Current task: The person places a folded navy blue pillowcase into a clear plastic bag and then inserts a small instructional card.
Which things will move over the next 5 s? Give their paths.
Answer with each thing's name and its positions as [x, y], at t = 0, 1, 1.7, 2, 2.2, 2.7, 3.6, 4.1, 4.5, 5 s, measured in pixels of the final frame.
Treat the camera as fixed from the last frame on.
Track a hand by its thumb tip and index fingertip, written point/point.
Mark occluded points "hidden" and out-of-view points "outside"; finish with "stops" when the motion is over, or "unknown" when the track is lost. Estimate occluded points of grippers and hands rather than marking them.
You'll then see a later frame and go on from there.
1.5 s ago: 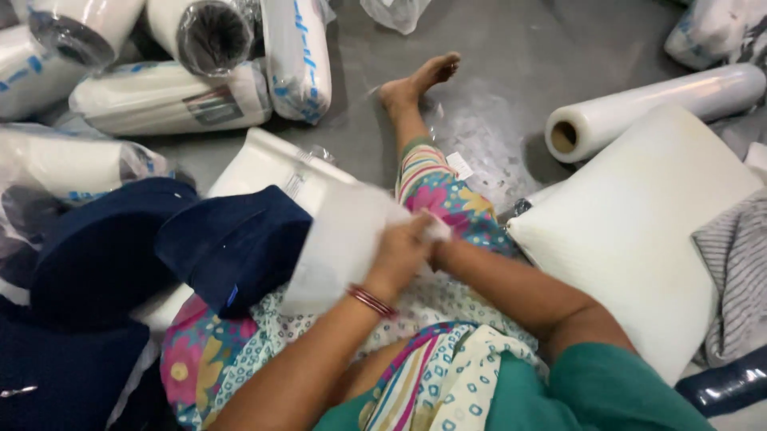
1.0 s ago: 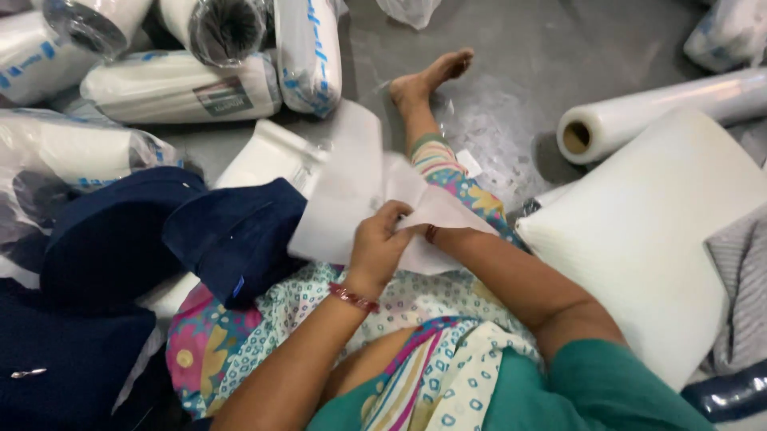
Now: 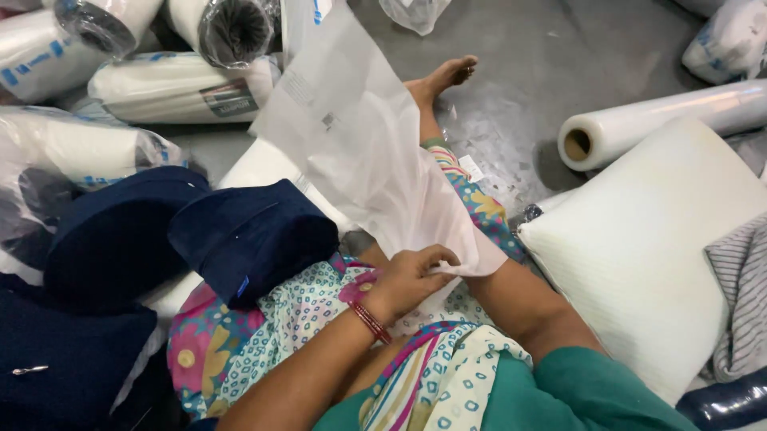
translucent plastic bag: [366, 150] [359, 197] [367, 202] [388, 234] [365, 215] [342, 171] [336, 199] [346, 197] [318, 211] [302, 201]
navy blue zippered pillow: [249, 239] [249, 239] [249, 239] [249, 239] [249, 241] [246, 243] [586, 213] [531, 286] [493, 268] [461, 280]
left hand: [449, 272]/[452, 258] [421, 232]/[418, 228] [384, 246]/[381, 241] [394, 255]/[389, 252] [394, 256]/[390, 254] [391, 254]/[388, 253] [405, 208]/[405, 206] [416, 209]/[413, 210] [392, 218]/[392, 216] [389, 221]/[390, 218]
right hand: [388, 254]/[381, 247] [391, 248]/[384, 244] [410, 284]/[410, 290] [326, 254]/[258, 203] [302, 240]/[228, 196] [284, 259]/[221, 208] [671, 122]/[640, 99] [563, 251]/[505, 213] [504, 245]/[463, 200] [462, 266]/[421, 232]

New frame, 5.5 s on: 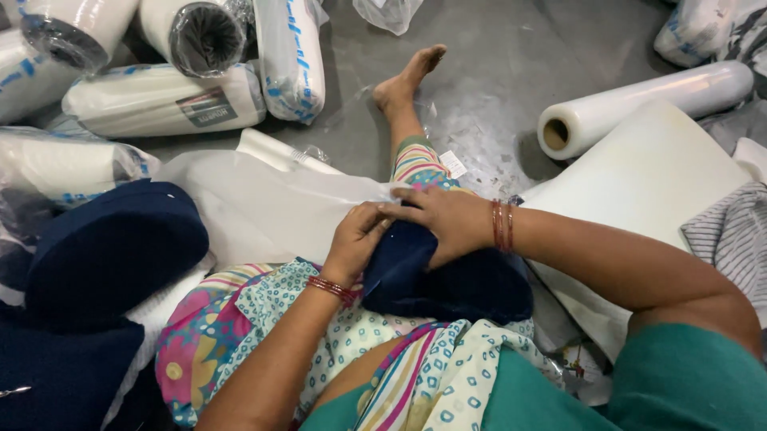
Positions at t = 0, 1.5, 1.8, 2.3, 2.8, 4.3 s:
translucent plastic bag: [270, 206] [242, 190] [227, 207] [221, 207] [223, 200] [145, 332]
navy blue zippered pillow: [441, 269] [399, 240] [382, 255] [388, 263] [401, 264] [348, 297]
left hand: [390, 221]/[391, 215] [318, 197]/[318, 187] [308, 221]/[309, 224] [323, 237]/[315, 243] [357, 247]/[349, 249] [284, 292]/[274, 295]
right hand: [432, 265]/[382, 204] [406, 198]/[390, 166] [382, 221]/[346, 192] [373, 221]/[348, 210] [377, 221]/[369, 211] [305, 304]/[288, 292]

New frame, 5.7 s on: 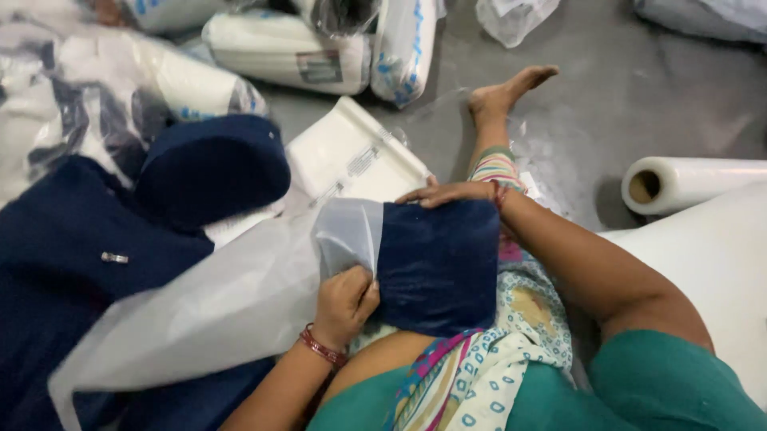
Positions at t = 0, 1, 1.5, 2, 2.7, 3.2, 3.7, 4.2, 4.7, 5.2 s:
translucent plastic bag: [222, 305] [198, 324] [160, 330] [151, 330] [168, 314] [135, 309] [114, 351] [116, 358] [100, 349] [139, 333]
navy blue zippered pillow: [425, 266] [392, 281] [382, 290] [378, 291] [400, 288] [396, 262] [348, 272] [338, 277] [334, 277] [339, 271]
left hand: [377, 282]/[368, 285] [353, 318]/[351, 319] [320, 258]/[297, 262] [317, 250]/[303, 263] [361, 231]/[349, 247] [325, 241]/[314, 260] [290, 274]/[277, 282] [275, 269]/[265, 274] [265, 260]/[255, 253] [322, 244]/[315, 242]
right hand: [425, 199]/[401, 206] [371, 261]/[350, 232] [358, 291]/[331, 271] [360, 297]/[328, 276] [375, 293]/[353, 273] [375, 262]/[351, 201] [330, 294]/[298, 264] [319, 318]/[292, 294] [318, 324]/[292, 301] [318, 302]/[312, 284]

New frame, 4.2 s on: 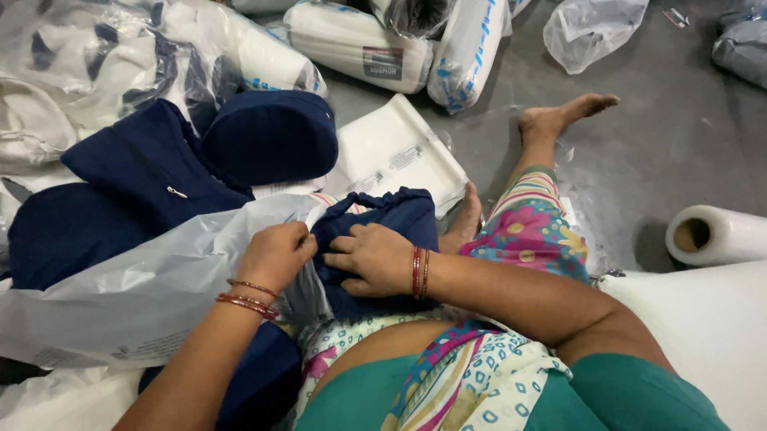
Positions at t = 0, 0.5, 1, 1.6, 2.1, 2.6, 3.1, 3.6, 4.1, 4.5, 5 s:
translucent plastic bag: [162, 287] [146, 279] [181, 272] [163, 258] [179, 251] [190, 198] [282, 71] [282, 113] [311, 109] [344, 97] [354, 105]
navy blue zippered pillow: [372, 254] [367, 254] [370, 252] [377, 242] [377, 234] [371, 226] [373, 206] [350, 244] [372, 249] [390, 248] [390, 239]
left hand: [313, 236]/[302, 241] [303, 228]/[294, 221] [358, 224]/[351, 222] [356, 243]/[329, 243] [351, 228]/[340, 232] [390, 237]/[378, 239] [343, 205]/[335, 188] [324, 211]/[306, 192] [345, 199]/[340, 188] [369, 193]/[361, 188] [406, 228]/[397, 223]
right hand: [348, 289]/[327, 261] [346, 295]/[324, 269] [346, 277]/[342, 259] [365, 254]/[339, 220] [392, 276]/[357, 234] [371, 256]/[361, 238] [394, 182]/[386, 159] [384, 235]/[375, 225] [352, 285]/[343, 223] [379, 275]/[376, 230] [390, 267]/[401, 235]

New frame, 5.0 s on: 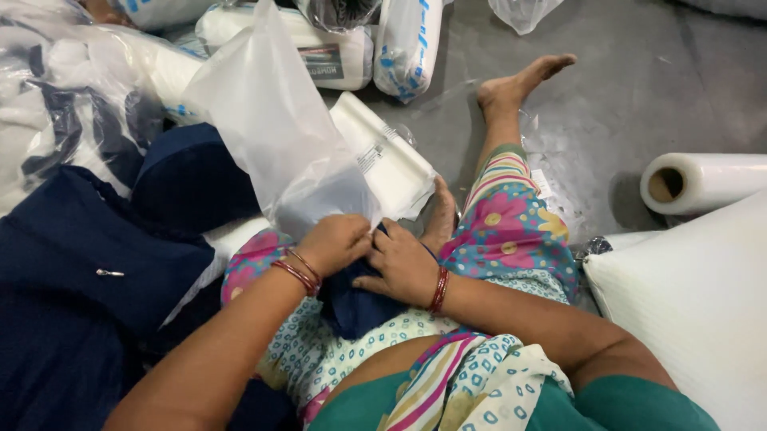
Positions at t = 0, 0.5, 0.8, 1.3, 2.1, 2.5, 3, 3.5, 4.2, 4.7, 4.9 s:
translucent plastic bag: [285, 126] [319, 139] [342, 134] [367, 129] [332, 140] [242, 184] [209, 224] [200, 276] [192, 275] [313, 206] [315, 206]
navy blue zippered pillow: [354, 257] [379, 237] [391, 225] [406, 223] [401, 237] [387, 248] [364, 269] [351, 275] [355, 274] [405, 241] [410, 239]
left hand: [368, 241]/[359, 237] [386, 223]/[382, 218] [374, 222]/[371, 206] [390, 214]/[388, 213] [405, 269]/[404, 263] [389, 292]/[387, 286] [374, 262]/[364, 261] [388, 300]/[377, 299] [386, 320]/[375, 319] [403, 278]/[396, 278] [407, 259]/[392, 254]
right hand: [359, 285]/[364, 250] [397, 225]/[393, 201] [427, 214]/[428, 181] [414, 271]/[413, 230] [418, 272]/[418, 257] [435, 231]/[437, 185] [396, 285]/[392, 246] [384, 321]/[369, 269] [404, 264]/[394, 219] [429, 258]/[424, 234] [424, 258]/[419, 242]

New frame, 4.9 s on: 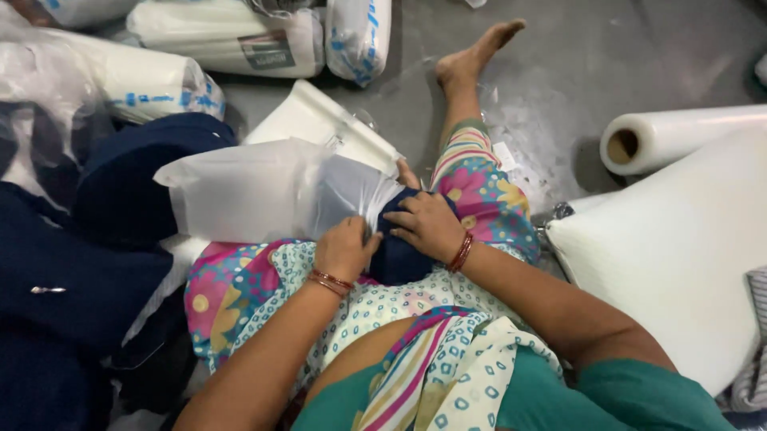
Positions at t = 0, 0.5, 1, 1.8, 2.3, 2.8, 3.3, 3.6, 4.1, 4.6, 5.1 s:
translucent plastic bag: [276, 194] [269, 195] [276, 189] [305, 204] [308, 198] [299, 198] [299, 190] [285, 185] [285, 183] [298, 176] [299, 178]
navy blue zippered pillow: [378, 218] [375, 216] [378, 207] [388, 224] [378, 228] [371, 223] [368, 210] [365, 219] [349, 234] [354, 228] [348, 221]
left hand: [376, 239]/[361, 235] [392, 242]/[387, 239] [377, 258]/[371, 258] [395, 254]/[387, 242] [383, 233]/[377, 226] [395, 260]/[388, 255] [390, 240]/[380, 235] [378, 216]/[369, 200] [352, 239]/[340, 228] [358, 238]/[352, 236] [374, 255]/[367, 251]
right hand: [393, 235]/[386, 220] [391, 230]/[393, 224] [428, 167]/[420, 158] [411, 218]/[413, 180] [415, 260]/[406, 224] [393, 248]/[381, 225] [377, 245]/[367, 209] [391, 269]/[382, 258] [382, 268]/[371, 223] [378, 267]/[363, 240] [375, 256]/[370, 242]

